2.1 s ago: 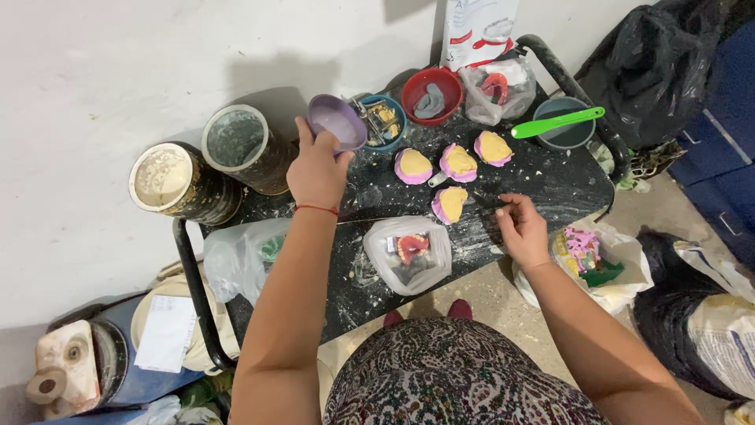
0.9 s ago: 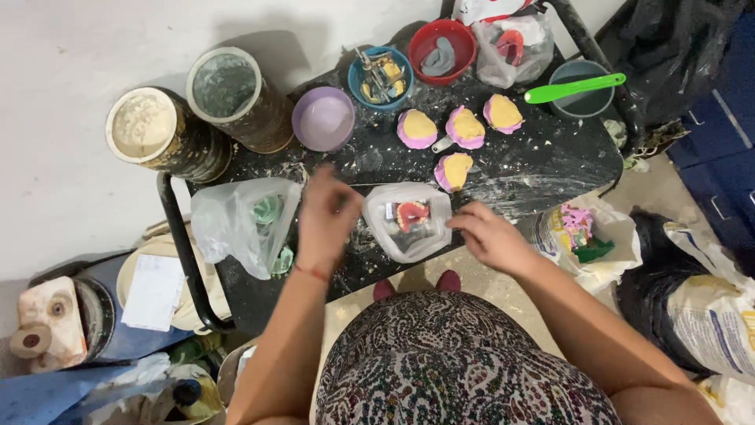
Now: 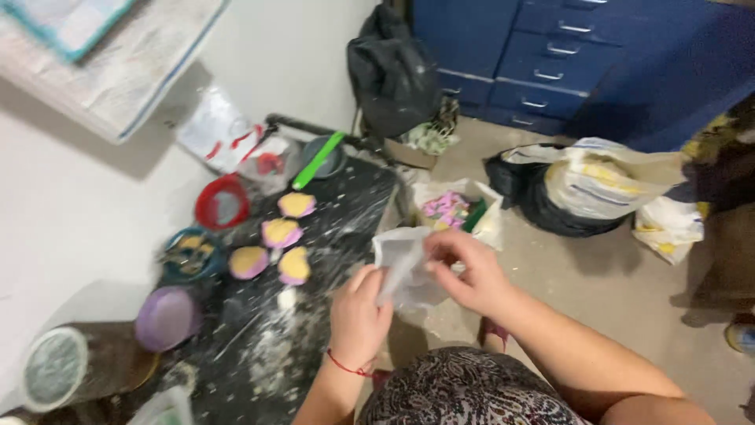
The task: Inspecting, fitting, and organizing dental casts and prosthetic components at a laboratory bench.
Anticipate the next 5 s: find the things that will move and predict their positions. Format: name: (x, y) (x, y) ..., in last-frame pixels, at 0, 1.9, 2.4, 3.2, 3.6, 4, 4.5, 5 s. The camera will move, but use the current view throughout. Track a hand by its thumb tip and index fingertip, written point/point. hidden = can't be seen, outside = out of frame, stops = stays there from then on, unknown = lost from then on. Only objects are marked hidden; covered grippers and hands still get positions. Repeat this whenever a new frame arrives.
small plastic bag with red denture: (407, 267) outside outside hidden hidden hidden hidden hidden
clear plastic bag with blue-and-white slip: (163, 410) (163, 410) (163, 410) (163, 410) (163, 410) (163, 410) outside outside
right hand: (430, 262)/(425, 250) outside outside (458, 205)/(447, 205) (412, 276)/(400, 279) (306, 363)/(299, 371) outside outside

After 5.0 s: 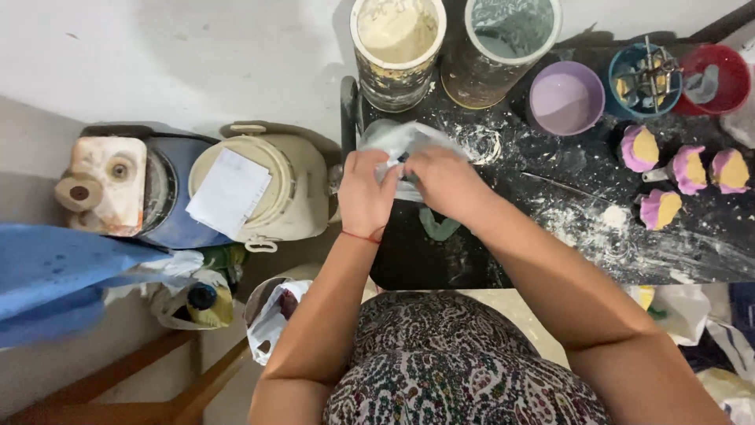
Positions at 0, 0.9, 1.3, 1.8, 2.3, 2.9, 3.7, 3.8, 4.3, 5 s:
mint green upper dental cast: hidden (393, 139) (390, 138) (391, 132) (411, 227) (406, 225) stops
pink wax bite plate: hidden hidden hidden hidden (411, 161) (455, 194) (403, 163) (402, 164) (415, 168) (413, 164)
left hand: (392, 173)/(386, 158) (399, 155)/(382, 131) (384, 147)/(382, 134) (387, 130)/(384, 121) (407, 235)/(412, 221) (412, 222)/(403, 201) (413, 161)/(403, 163) (408, 161)/(398, 167) (424, 166)/(414, 170) (420, 161)/(411, 154)
right hand: (416, 179)/(408, 170) (423, 149)/(414, 133) (417, 172)/(414, 148) (395, 153)/(407, 154) (426, 153)/(430, 158) (451, 196)/(450, 195) (421, 184)/(433, 178) (418, 188)/(427, 169) (426, 194)/(442, 178) (437, 175)/(444, 168)

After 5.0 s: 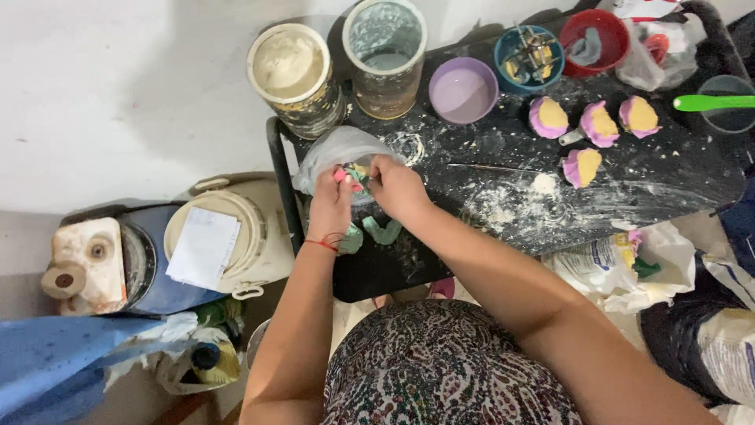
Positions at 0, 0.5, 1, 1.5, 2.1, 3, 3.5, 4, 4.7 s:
clear plastic bag with blue-and-white slip: (344, 159) (347, 167) (355, 176) stops
mint green upper dental cast: (350, 240) (350, 240) (350, 240) (350, 240) (350, 244) (350, 250) (399, 206) (456, 222) (464, 239)
green lower dental cast with yellow base: (359, 176) (408, 165) (463, 185) (465, 198) (462, 217) (465, 220) (463, 229) (472, 246) (473, 259)
pink wax bite plate: (346, 178) (340, 180) (390, 200) (471, 200) (468, 210) (465, 214) (463, 222) (466, 236) (475, 246)
left hand: (348, 174)/(343, 171) (343, 177)/(340, 181) (395, 200)/(390, 167) (463, 187)/(462, 182) (469, 251)/(475, 216) (362, 253)/(345, 238) (373, 187)/(397, 180) (442, 253)/(456, 218) (445, 267)/(451, 240)
right hand: (370, 183)/(375, 176) (424, 157)/(414, 143) (472, 218)/(467, 153) (450, 226)/(464, 180) (471, 239)/(467, 188) (475, 247)/(472, 196) (476, 259)/(468, 199) (486, 277)/(482, 216) (465, 292)/(503, 236)

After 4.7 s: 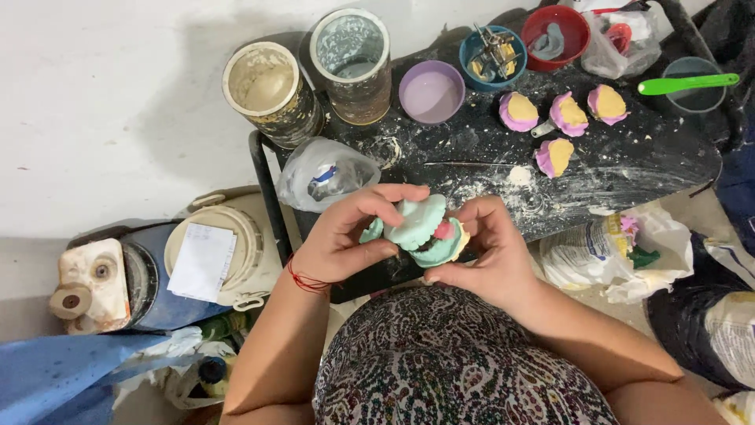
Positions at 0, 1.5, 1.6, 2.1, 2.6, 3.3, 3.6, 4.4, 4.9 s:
mint green upper dental cast: (415, 221) (367, 201) (368, 202) (410, 232) (402, 217) (428, 212) (428, 215) (429, 200) (442, 197)
green lower dental cast with yellow base: (440, 244) (440, 227) (441, 228) (460, 226) (453, 225) (454, 233) (447, 238) (445, 225) (447, 226)
pink wax bite plate: (441, 231) (435, 227) (438, 228) (456, 219) (446, 220) (455, 218) (450, 222) (454, 202) (428, 216)
left hand: (402, 249)/(404, 222) (334, 230)/(332, 202) (333, 232)/(334, 204) (372, 260)/(383, 243) (366, 234)/(376, 216) (410, 240)/(412, 220) (406, 238)/(417, 219) (412, 231)/(426, 195) (466, 258)/(454, 167)
right hand: (434, 277)/(467, 220) (442, 260)/(463, 209) (444, 261)/(465, 207) (450, 254)/(460, 203) (450, 256)/(465, 196) (439, 271)/(475, 183) (431, 272)/(464, 203) (439, 251)/(455, 187) (486, 222)/(455, 183)

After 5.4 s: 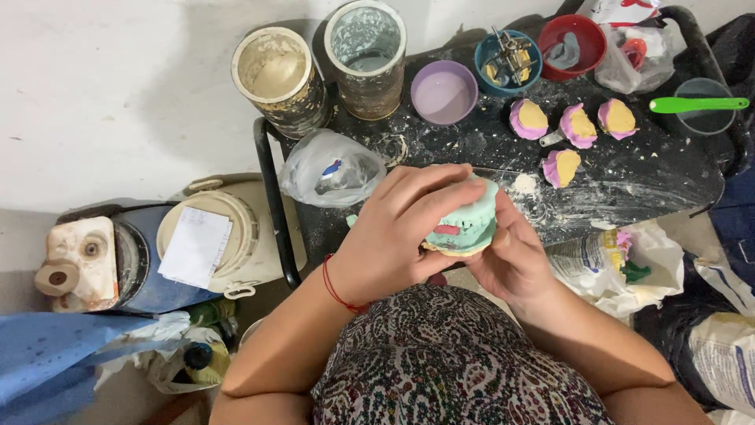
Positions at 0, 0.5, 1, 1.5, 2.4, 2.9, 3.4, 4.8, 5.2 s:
mint green upper dental cast: (467, 208) (460, 205) (456, 204) (468, 215) (474, 241) (474, 244) (463, 222) (437, 224) (449, 236)
green lower dental cast with yellow base: (460, 238) (455, 235) (452, 233) (456, 250) (460, 274) (464, 276) (462, 250) (468, 251) (472, 260)
pink wax bite plate: (447, 229) (445, 225) (442, 222) (444, 240) (449, 266) (455, 269) (430, 244) (463, 240) (473, 247)
left hand: (476, 249)/(480, 189) (464, 248)/(468, 180) (471, 255)/(460, 176) (466, 246)/(459, 205) (477, 263)/(482, 226) (486, 262)/(481, 229) (457, 239)/(458, 212) (416, 262)/(438, 204) (424, 273)/(452, 225)
right hand: (499, 234)/(468, 177) (493, 226)/(452, 196) (489, 232)/(448, 200) (491, 250)/(461, 197) (500, 272)/(469, 205) (506, 266)/(464, 207) (474, 278)/(474, 215) (447, 270)/(490, 215) (447, 274)/(490, 222)

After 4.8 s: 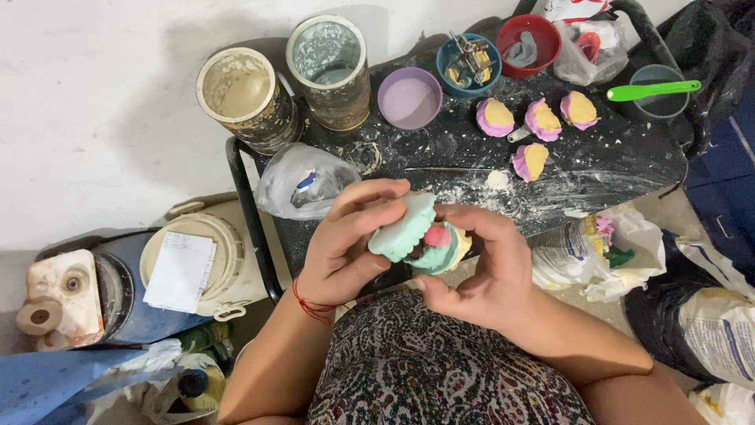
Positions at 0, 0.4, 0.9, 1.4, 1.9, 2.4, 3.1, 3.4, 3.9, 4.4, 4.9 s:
mint green upper dental cast: (402, 227) (413, 237) (409, 226) (411, 222) (413, 211) (414, 214) (411, 203) (419, 194) (442, 207) (449, 210) (448, 222)
green lower dental cast with yellow base: (438, 250) (442, 259) (436, 251) (435, 246) (433, 239) (425, 244) (426, 234) (428, 223) (440, 240) (447, 249) (460, 256)
pink wax bite plate: (432, 240) (442, 246) (436, 236) (437, 229) (438, 219) (425, 218) (406, 216) (397, 216) (420, 233) (433, 240) (444, 250)
left hand: (385, 266)/(402, 207) (392, 276)/(415, 226) (387, 260)/(411, 207) (392, 255)/(415, 205) (397, 238)/(415, 187) (396, 240)/(418, 194) (397, 232)/(413, 181) (445, 263)/(419, 158) (443, 239)/(444, 180) (452, 248)/(448, 188) (425, 238)/(458, 199)
right hand: (420, 270)/(454, 213) (420, 274)/(455, 220) (424, 273)/(466, 214) (419, 268)/(460, 209) (422, 253)/(452, 214) (417, 264)/(444, 229) (423, 252)/(448, 214) (452, 232)/(462, 194) (475, 248)/(466, 197) (482, 237)/(457, 194) (485, 237)/(461, 197)

